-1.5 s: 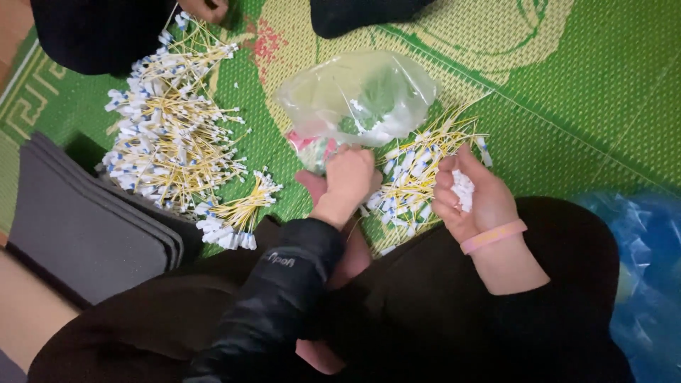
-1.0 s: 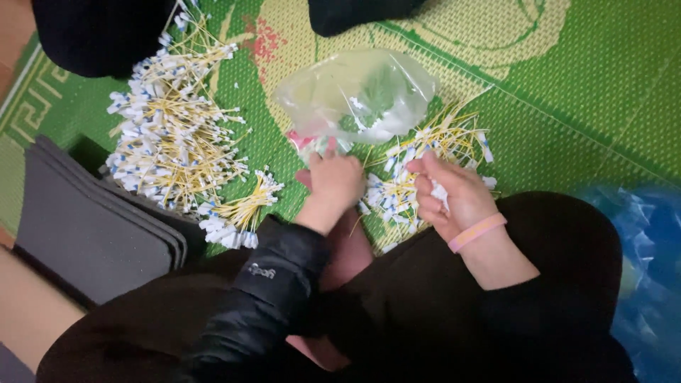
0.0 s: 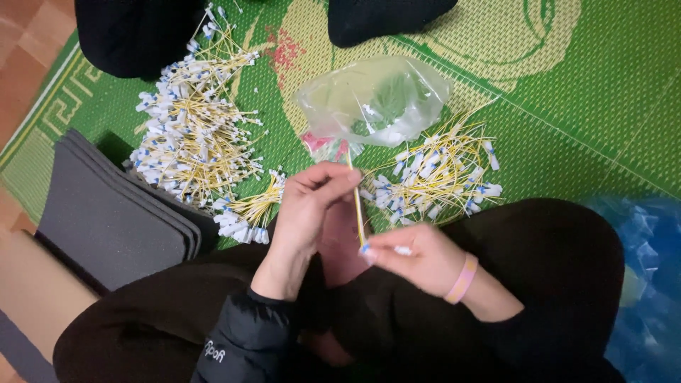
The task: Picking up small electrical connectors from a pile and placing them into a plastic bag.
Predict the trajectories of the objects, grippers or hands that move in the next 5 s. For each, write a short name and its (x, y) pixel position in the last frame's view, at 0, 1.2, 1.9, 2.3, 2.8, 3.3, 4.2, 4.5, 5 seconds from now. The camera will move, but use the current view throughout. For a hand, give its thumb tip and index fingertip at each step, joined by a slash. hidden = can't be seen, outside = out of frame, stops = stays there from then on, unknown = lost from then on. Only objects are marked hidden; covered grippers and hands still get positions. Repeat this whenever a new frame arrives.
handful of small white connector housings: (403, 250) (439, 217) (432, 214) (416, 223) (425, 243) (427, 248) (429, 237) (462, 208) (432, 220)
yellow and white wire with connector: (358, 207) (357, 258) (371, 234) (354, 255) (384, 225) (342, 240) (386, 213) (335, 177) (313, 170)
left hand: (357, 177)/(355, 174) (397, 226)/(392, 226) (389, 220)/(385, 233) (378, 220)/(383, 219) (374, 234)/(378, 232) (377, 244)/(376, 243) (388, 216)/(389, 221) (376, 174)/(370, 172) (366, 175)/(358, 174)
right hand: (374, 257)/(364, 249) (406, 207)/(397, 208) (400, 202)/(396, 208) (406, 205)/(385, 193) (406, 209)/(390, 208) (402, 210)/(397, 226) (408, 196)/(402, 206) (468, 161)/(439, 173) (426, 181)/(417, 173)

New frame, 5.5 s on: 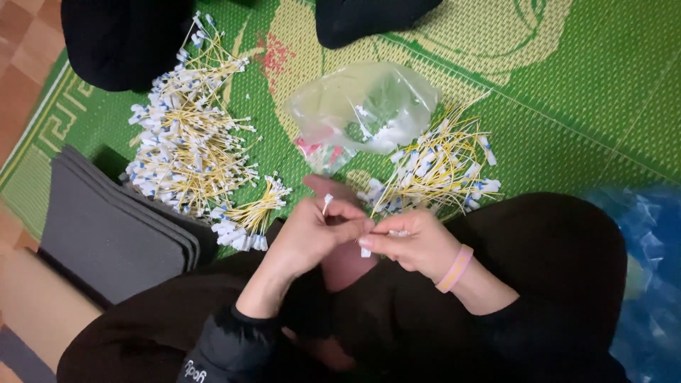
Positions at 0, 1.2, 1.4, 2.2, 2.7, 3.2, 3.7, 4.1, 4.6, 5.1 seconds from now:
handful of small white connector housings: (399, 233) (426, 215) (426, 216) (414, 230) (417, 233) (416, 226) (413, 236) (417, 242) (415, 223) (420, 223)
yellow and white wire with connector: (325, 210) (331, 233) (329, 229) (332, 234) (330, 228) (331, 229) (329, 228) (329, 227) (329, 221) (330, 217)
yellow and white wire with connector: (371, 221) (376, 234) (373, 240) (366, 242) (366, 244) (368, 245) (367, 245) (367, 243) (365, 244) (360, 244)
left hand: (365, 231)/(367, 229) (378, 240)/(383, 239) (382, 239)/(381, 239) (377, 237)/(376, 239) (381, 238)/(372, 242) (382, 241)/(371, 244) (381, 240)/(370, 245) (382, 240)/(370, 245) (378, 240)/(368, 245) (381, 229)/(381, 227)
right hand: (369, 241)/(365, 237) (395, 208)/(388, 221) (396, 208)/(388, 224) (401, 208)/(380, 196) (402, 200)/(383, 204) (408, 192)/(387, 194) (402, 199)/(386, 204) (395, 222)/(380, 208) (392, 223)/(382, 214) (393, 216)/(383, 204)

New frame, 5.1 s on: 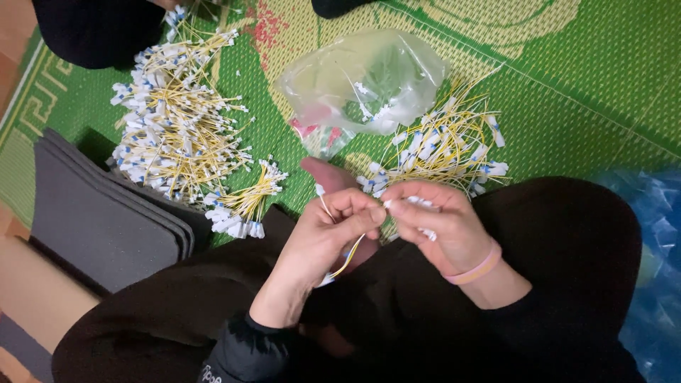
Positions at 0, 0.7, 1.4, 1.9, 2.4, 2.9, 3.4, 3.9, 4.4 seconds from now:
handful of small white connector housings: (424, 213) (494, 180) hidden hidden (430, 205) (445, 199) (438, 222) (442, 215) (438, 208)
yellow and white wire with connector: (327, 209) (304, 190) (277, 168) (324, 205) (313, 190) (337, 212) (331, 208) (340, 208) (339, 205)
yellow and white wire with connector: (360, 236) (385, 177) (301, 172) (339, 201) (328, 186) (352, 210) (345, 204) (355, 204) (354, 201)
yellow and white wire with connector: hidden hidden (361, 171) (380, 206) (353, 230) (381, 240) (369, 237) (375, 235) (369, 237)
left hand: (382, 221)/(382, 218) (397, 185)/(388, 188) (291, 147)/(338, 168) (380, 204)/(380, 196) (363, 202)/(375, 194) (396, 215)/(396, 219) (385, 218)/(379, 221) (391, 229)/(383, 231) (388, 225)/(377, 229)
right hand: (395, 205)/(384, 194) (493, 126)/(471, 129) (392, 216)/(371, 220) (393, 210)/(374, 217) (395, 205)/(381, 200) (408, 188)/(396, 185) (411, 190)/(385, 180) (412, 204)/(394, 198) (409, 209)/(395, 204)

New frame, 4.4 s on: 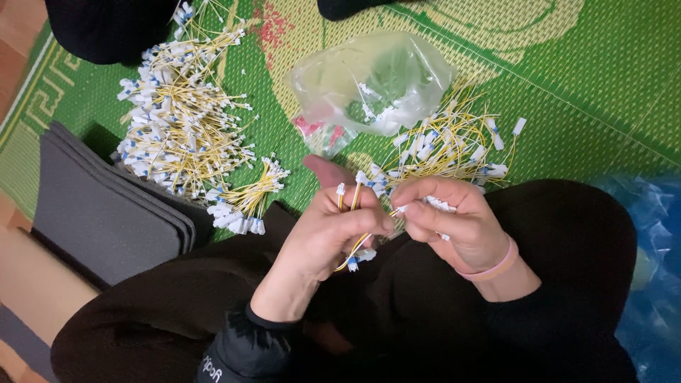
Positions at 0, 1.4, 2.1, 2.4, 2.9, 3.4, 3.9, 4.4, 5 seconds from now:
handful of small white connector housings: (438, 206) hidden hidden (454, 189) (448, 197) (447, 198) (444, 201) (442, 200) (425, 212)
yellow and white wire with connector: (340, 201) (345, 154) (335, 173) (355, 204) (355, 209) (360, 212) (363, 218) (353, 213) (348, 209)
yellow and white wire with connector: (355, 198) (352, 146) (359, 179) (363, 195) (361, 197) (367, 200) (371, 208) (360, 202) (352, 196)
yellow and white wire with connector: (369, 234) (362, 153) (352, 179) (374, 202) (375, 206) (380, 207) (384, 209) (374, 206) (367, 203)
yellow and white wire with connector: hidden (385, 190) (370, 209) (402, 194) (377, 243) (379, 252) (386, 262) (366, 258) (364, 253)
left hand: (389, 222)/(378, 225) (379, 165)/(380, 179) (384, 183)/(391, 191) (401, 209)/(404, 208) (404, 203)/(404, 213) (405, 212)/(406, 219) (393, 218)/(403, 219) (392, 222)/(397, 225) (382, 214)/(389, 219)
right hand: (409, 206)/(396, 201) (412, 187)/(406, 192) (418, 192)/(401, 182) (420, 177)/(411, 185) (420, 178)/(410, 194) (418, 177)/(409, 196) (412, 180)/(404, 200) (408, 180)/(404, 204) (420, 174)/(402, 173)

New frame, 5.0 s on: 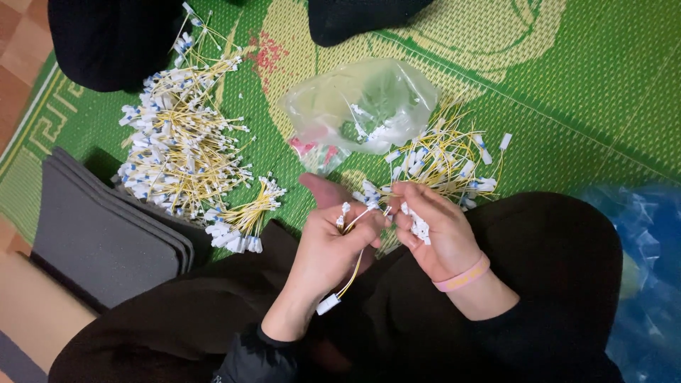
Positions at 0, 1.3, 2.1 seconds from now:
handful of small white connector housings: (417, 224) (420, 215) (442, 217)
yellow and white wire with connector: (340, 223) (345, 221) (363, 124)
yellow and white wire with connector: (358, 266) (381, 217) hidden
left hand: (373, 228)/(380, 232) (376, 239)/(373, 246) (381, 128)/(386, 139)
right hand: (410, 188)/(394, 187) (393, 212)/(384, 206) (440, 174)/(413, 180)

